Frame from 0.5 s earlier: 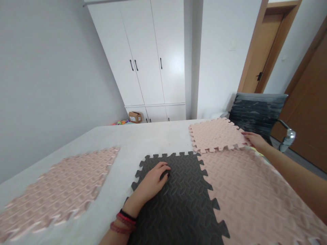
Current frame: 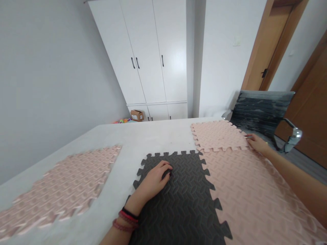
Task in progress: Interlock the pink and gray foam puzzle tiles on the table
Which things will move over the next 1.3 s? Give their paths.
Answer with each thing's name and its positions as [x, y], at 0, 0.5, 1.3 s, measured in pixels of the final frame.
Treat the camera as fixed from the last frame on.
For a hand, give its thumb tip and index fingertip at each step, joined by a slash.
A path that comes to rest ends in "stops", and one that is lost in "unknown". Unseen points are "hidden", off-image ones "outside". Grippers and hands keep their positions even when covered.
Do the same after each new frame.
right hand: [249, 140]/[246, 137] [246, 140]/[245, 138] [242, 147]/[247, 149]

